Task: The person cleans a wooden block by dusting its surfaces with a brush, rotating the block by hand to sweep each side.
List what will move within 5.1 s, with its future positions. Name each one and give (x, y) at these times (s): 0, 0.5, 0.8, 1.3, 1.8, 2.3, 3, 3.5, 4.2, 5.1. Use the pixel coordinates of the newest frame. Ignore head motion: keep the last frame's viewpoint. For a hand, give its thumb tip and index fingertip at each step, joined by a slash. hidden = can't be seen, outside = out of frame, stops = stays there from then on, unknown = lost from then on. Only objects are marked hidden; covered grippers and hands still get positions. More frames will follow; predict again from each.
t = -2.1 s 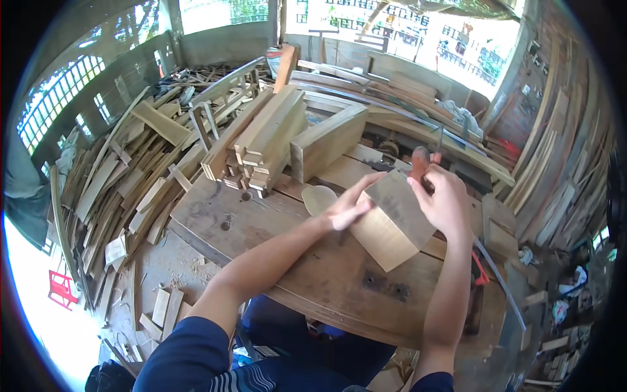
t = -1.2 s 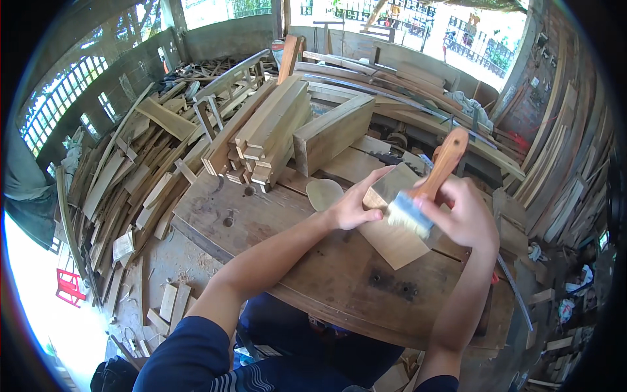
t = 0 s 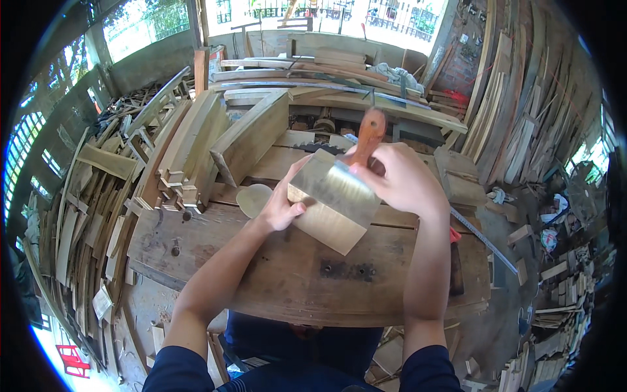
paintbrush with orange wooden handle: (359, 157) (357, 153) (347, 177) (354, 152) (369, 132) (373, 143) (332, 157) (302, 155) stops
left hand: (304, 211)/(311, 157) (296, 213)/(309, 157) (309, 199)/(302, 155) (290, 176)/(314, 169) (290, 172)/(314, 166) (296, 206)/(277, 134) (307, 178)/(307, 165) (293, 171)/(290, 162) stops
right hand: (356, 172)/(356, 164) (353, 172)/(357, 168) (347, 199)/(357, 194) (349, 165)/(358, 162) (363, 141)/(372, 144) (362, 161)/(360, 155) (332, 180)/(345, 173) (323, 364)/(337, 360) outside/(326, 381) outside

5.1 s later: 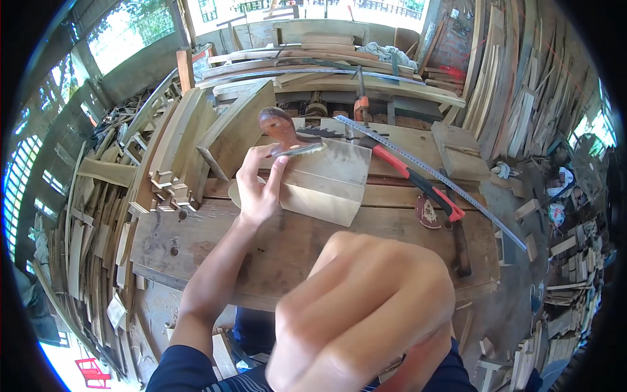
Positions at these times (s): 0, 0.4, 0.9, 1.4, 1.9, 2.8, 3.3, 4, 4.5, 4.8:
wooden block: (325, 183) (325, 183) (325, 183) (319, 176) (332, 200) (322, 184) (328, 180) (323, 188) (331, 180) (332, 204)
paintbrush with orange wooden handle: (287, 138) (284, 138) (305, 135) (281, 183) (301, 159) (342, 120) (349, 112) (320, 124) (332, 117) (306, 166)
left hand: (283, 160)/(280, 148) (281, 160)/(277, 150) (292, 172)/(291, 158) (233, 154)/(253, 141) (249, 158)/(275, 146) (299, 207)/(286, 130) (276, 151)/(281, 132) (268, 152)/(290, 152) (267, 154)/(290, 149) (257, 156)/(285, 151)
right hand: outside outside (304, 164)/(318, 148) (289, 200)/(291, 188) (305, 175)/(309, 162) (330, 134)/(331, 132) (340, 118)/(340, 111) (315, 136)/(316, 131) (330, 125)/(327, 118) (307, 187)/(304, 182)

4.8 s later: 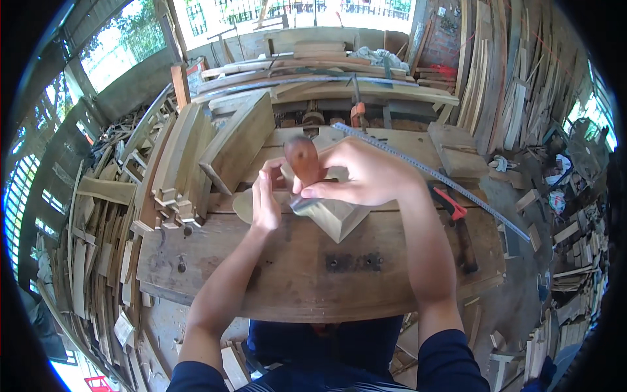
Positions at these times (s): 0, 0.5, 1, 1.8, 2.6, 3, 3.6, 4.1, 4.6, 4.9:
wooden block: (335, 212) (322, 197) (328, 193) (330, 210) (323, 194) (323, 201) (328, 200) (327, 195) (326, 190) (321, 192)
paintbrush with orange wooden handle: (308, 176) (327, 154) (325, 141) (268, 181) (260, 178) (276, 176) (281, 176) (276, 182) (264, 185) (276, 182)
left hand: (258, 169)/(284, 162) (275, 177)/(288, 166) (268, 176)/(285, 164) (299, 187)/(276, 162) (281, 160)/(283, 169) (282, 157)/(307, 167) (282, 152)/(306, 163) (282, 161)/(301, 169) (279, 165)/(293, 171) (296, 183)/(295, 191)
right hand: (310, 197)/(307, 192) (320, 162)/(309, 154) (319, 152)/(314, 146) (286, 191)/(288, 158) (319, 142)/(318, 139) (318, 139)/(320, 132) (322, 143)/(322, 134) (319, 150)/(320, 140) (318, 146)/(321, 137) (315, 150)/(334, 139)

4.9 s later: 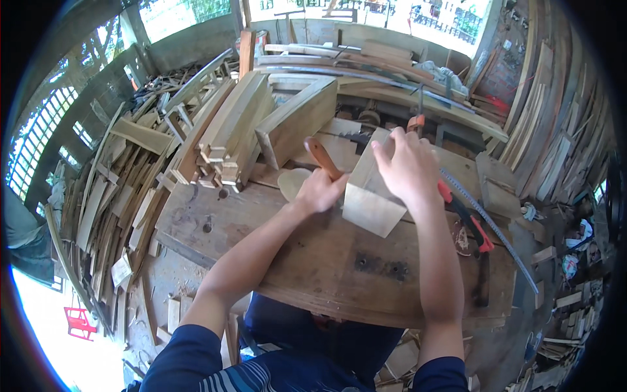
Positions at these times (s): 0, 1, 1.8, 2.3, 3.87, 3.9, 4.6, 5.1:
wooden block: (377, 189) (386, 194) (387, 189) (386, 191) (384, 187) (388, 188) (393, 193) (396, 190)
paintbrush with orange wooden handle: (329, 168) (327, 167) (335, 174) (333, 174) (319, 162) (325, 163) (339, 177) (341, 176)
left hand: (349, 174)/(345, 181) (333, 146)/(356, 164) (354, 175)/(345, 184) (353, 168)/(343, 178) (350, 160)/(350, 174) (347, 157)/(347, 169) (363, 182)/(353, 192) (362, 181)/(353, 185)
right hand: (378, 146)/(397, 141) (375, 152)/(385, 139) (375, 150)/(385, 136) (374, 153)/(384, 140) (395, 144)/(415, 136) (399, 143)/(420, 136) (392, 143)/(407, 136) (390, 141)/(407, 132)

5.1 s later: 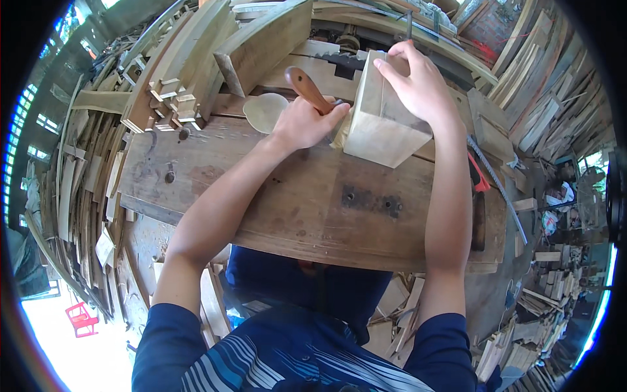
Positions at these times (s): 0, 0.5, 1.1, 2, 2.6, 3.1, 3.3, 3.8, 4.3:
paintbrush with orange wooden handle: (318, 102) (302, 112) (311, 104) (309, 96) (304, 99) (306, 98) (309, 107) stops
left hand: (344, 106)/(333, 112) (333, 84)/(327, 98) (348, 96)/(335, 112) (333, 76)/(346, 93) (332, 78)/(345, 99) (333, 78)/(344, 96) (336, 104)/(326, 108) (337, 103)/(329, 107) (339, 97)/(324, 105)
right hand: (378, 62)/(396, 55) (396, 69)/(432, 81) (372, 60)/(375, 63) (373, 67)/(375, 65) (373, 67)/(374, 65) (376, 62)/(376, 62) (372, 64)/(372, 61) (370, 61)/(372, 55) (371, 64)/(371, 62)

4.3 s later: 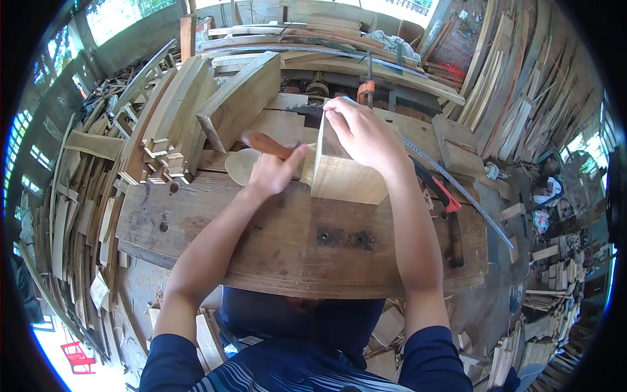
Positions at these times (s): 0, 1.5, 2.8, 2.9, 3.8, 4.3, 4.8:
paintbrush with orange wooden handle: (284, 154) (275, 126) (280, 133) (290, 138) (275, 138) (284, 133) (283, 136)
left hand: (307, 146)/(296, 154) (298, 105)/(305, 130) (306, 123)/(306, 145) (310, 135)/(307, 137) (301, 119)/(307, 143) (305, 115)/(318, 134) (303, 114)/(321, 131)
right hand: (330, 113)/(331, 110) (331, 115)/(333, 114) (339, 118)/(331, 109) stops

